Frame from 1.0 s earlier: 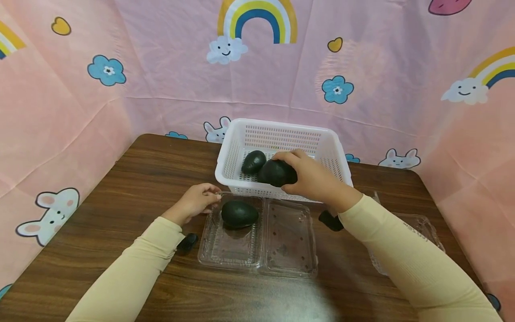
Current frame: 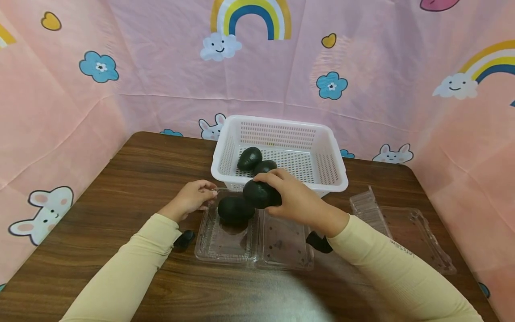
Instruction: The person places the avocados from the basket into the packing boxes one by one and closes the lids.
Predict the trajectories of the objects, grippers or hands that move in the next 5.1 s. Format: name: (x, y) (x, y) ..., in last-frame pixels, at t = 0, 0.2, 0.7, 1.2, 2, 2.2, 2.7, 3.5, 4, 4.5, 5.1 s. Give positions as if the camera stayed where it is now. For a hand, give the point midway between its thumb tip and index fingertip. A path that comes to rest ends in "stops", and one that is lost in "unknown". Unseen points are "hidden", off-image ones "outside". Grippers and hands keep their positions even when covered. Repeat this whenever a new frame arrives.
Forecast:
dark green avocado: (261, 194) (257, 200) (248, 213) (239, 224) (230, 236) (230, 237) (228, 239) stops
right hand: (252, 195) (248, 200) (238, 214) (230, 224) (220, 235) stops

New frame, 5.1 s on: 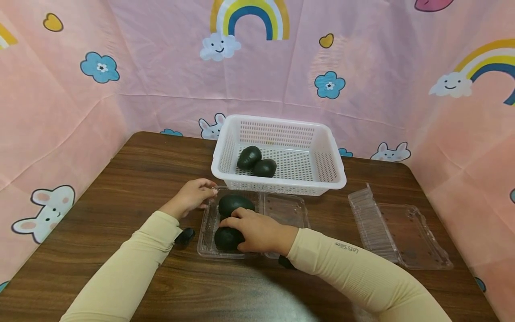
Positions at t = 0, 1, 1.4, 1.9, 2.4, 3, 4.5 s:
right hand: (221, 237) (236, 214) (251, 206) (270, 205) (287, 211) (303, 218) (307, 241)

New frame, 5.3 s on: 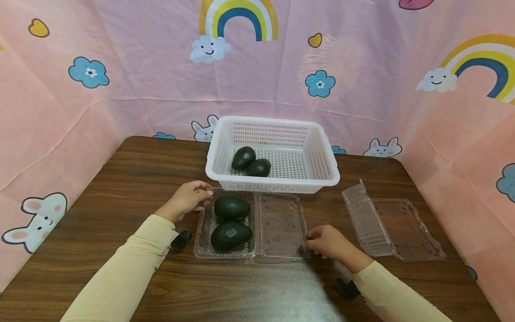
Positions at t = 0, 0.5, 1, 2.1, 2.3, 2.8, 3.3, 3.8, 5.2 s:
dark green avocado: (231, 236) (231, 236) (231, 236) (231, 236) (231, 236) (231, 236) (231, 236) (231, 236) (234, 248)
right hand: (297, 241) (299, 240) (305, 237) (308, 240) (308, 241) (306, 240) (305, 239) (301, 235) (294, 228)

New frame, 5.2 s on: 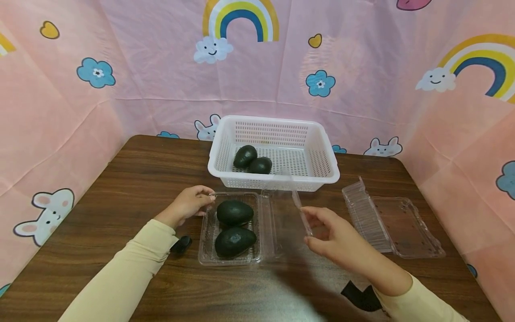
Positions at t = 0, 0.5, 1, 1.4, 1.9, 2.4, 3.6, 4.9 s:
dark green avocado: (235, 242) (237, 243) (241, 245) (246, 245) (248, 245) (253, 241) (264, 231) (270, 225)
clear plastic clamshell box: (253, 225) (252, 225) (252, 226) (252, 226) (252, 225) (251, 224) (255, 221) (257, 215)
left hand: (207, 196) (206, 199) (206, 202) (206, 205) (204, 208) (204, 213) (211, 220) (217, 226)
right hand: (293, 223) (288, 220) (287, 217) (283, 214) (279, 212) (272, 213) (274, 213) (276, 219)

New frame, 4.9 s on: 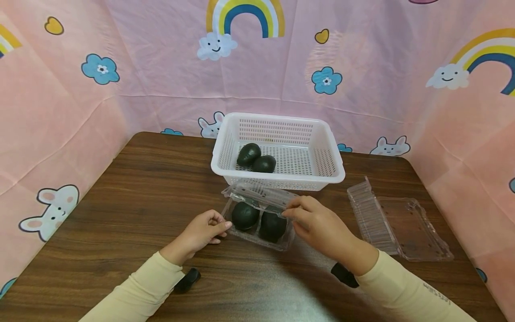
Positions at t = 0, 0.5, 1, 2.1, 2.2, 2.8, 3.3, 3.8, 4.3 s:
dark green avocado: (273, 225) (274, 222) (276, 215) stops
right hand: (280, 219) (279, 223) (279, 229) (277, 236) (277, 237) (280, 233) (288, 221) stops

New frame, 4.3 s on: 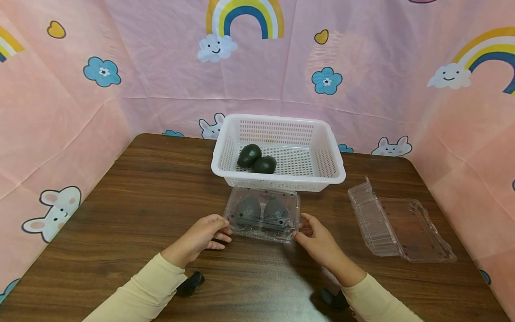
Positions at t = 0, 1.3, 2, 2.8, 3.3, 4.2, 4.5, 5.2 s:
left hand: (221, 225) (220, 222) (221, 223) (219, 223) (219, 220) (219, 216) (217, 217) (210, 217)
right hand: (289, 224) (287, 228) (286, 228) (286, 227) (289, 223) (288, 221) (285, 221) (278, 221)

